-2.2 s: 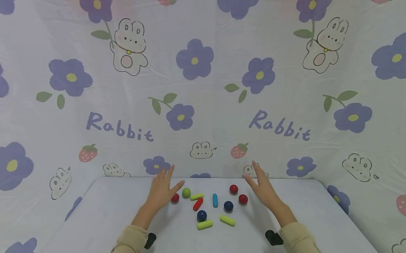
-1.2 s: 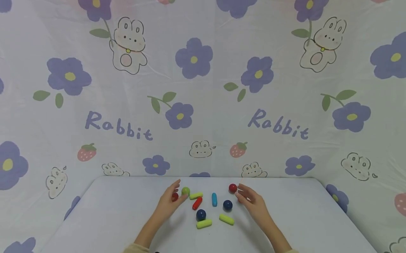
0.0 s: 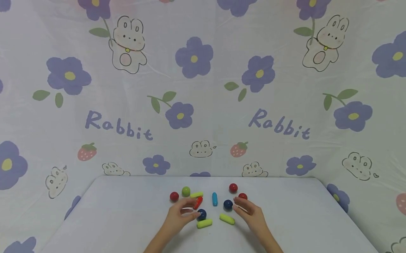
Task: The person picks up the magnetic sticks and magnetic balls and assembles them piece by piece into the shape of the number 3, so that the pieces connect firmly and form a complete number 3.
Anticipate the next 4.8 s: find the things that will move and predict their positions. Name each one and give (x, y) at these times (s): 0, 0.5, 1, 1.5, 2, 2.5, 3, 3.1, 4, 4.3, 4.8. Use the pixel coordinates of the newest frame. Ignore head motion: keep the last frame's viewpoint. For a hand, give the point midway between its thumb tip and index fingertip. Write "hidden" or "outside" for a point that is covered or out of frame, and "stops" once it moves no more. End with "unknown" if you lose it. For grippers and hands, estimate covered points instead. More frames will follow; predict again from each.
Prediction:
dark blue magnetic ball: (228, 205) (228, 205) (228, 205) (228, 205) (228, 206) (228, 206) (228, 207) (228, 207) (232, 207) (231, 209) (226, 214)
left hand: (203, 199) (207, 206) (210, 211) (209, 212) (208, 213) stops
right hand: (235, 195) (233, 195) (232, 195) (230, 195) (229, 196) (230, 197) (230, 197) (230, 197) (234, 198) (233, 200) (229, 204)

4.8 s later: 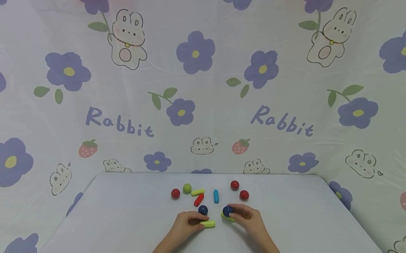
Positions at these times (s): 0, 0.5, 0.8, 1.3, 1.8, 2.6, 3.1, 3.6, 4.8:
dark blue magnetic ball: (228, 212) (222, 220) (221, 222) stops
left hand: (210, 213) (210, 213) (210, 213) (210, 213) (210, 213) (211, 213) (210, 209) (205, 200) (207, 199)
right hand: (231, 201) (226, 207) (225, 210) (224, 212) stops

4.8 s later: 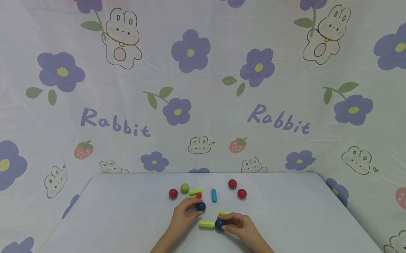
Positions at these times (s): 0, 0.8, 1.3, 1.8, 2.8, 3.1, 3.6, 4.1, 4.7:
dark blue magnetic ball: (200, 207) (201, 210) (198, 213) (196, 215) (192, 220) (191, 221) (193, 222) stops
left hand: (205, 199) (206, 200) (203, 202) (200, 204) (197, 209) (197, 209) (198, 211) stops

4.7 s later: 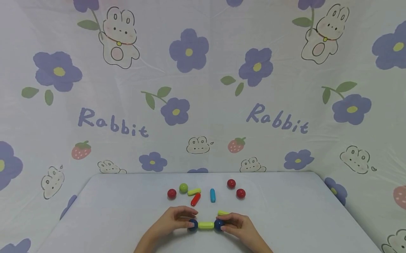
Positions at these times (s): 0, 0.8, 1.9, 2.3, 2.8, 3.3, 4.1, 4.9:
left hand: (199, 209) (210, 207) (215, 213) stops
right hand: (222, 213) (222, 212) (222, 212) (223, 209) (228, 200) (226, 200) (225, 202) (222, 199)

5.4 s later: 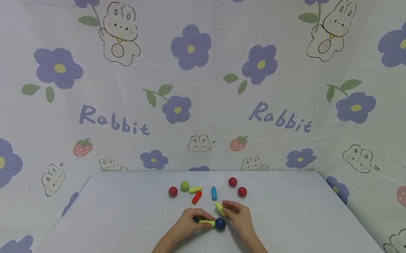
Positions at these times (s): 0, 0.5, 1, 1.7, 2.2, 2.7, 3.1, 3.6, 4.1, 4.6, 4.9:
right hand: (224, 197) (223, 197) (222, 197) (223, 197) (223, 198) (223, 198) (225, 197) (233, 189) (243, 181) (241, 183) (240, 184)

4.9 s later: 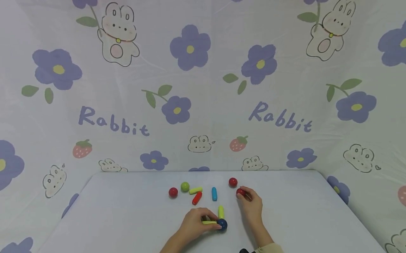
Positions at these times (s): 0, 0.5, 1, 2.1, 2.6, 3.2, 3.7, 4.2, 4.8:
red magnetic ball: (241, 193) (239, 195) (234, 196) (223, 198) (222, 199) (222, 201) (222, 201) (221, 201) hidden
right hand: (240, 185) (239, 187) (235, 187) (225, 189) (224, 190) (223, 191) (223, 191) (223, 187) (216, 184)

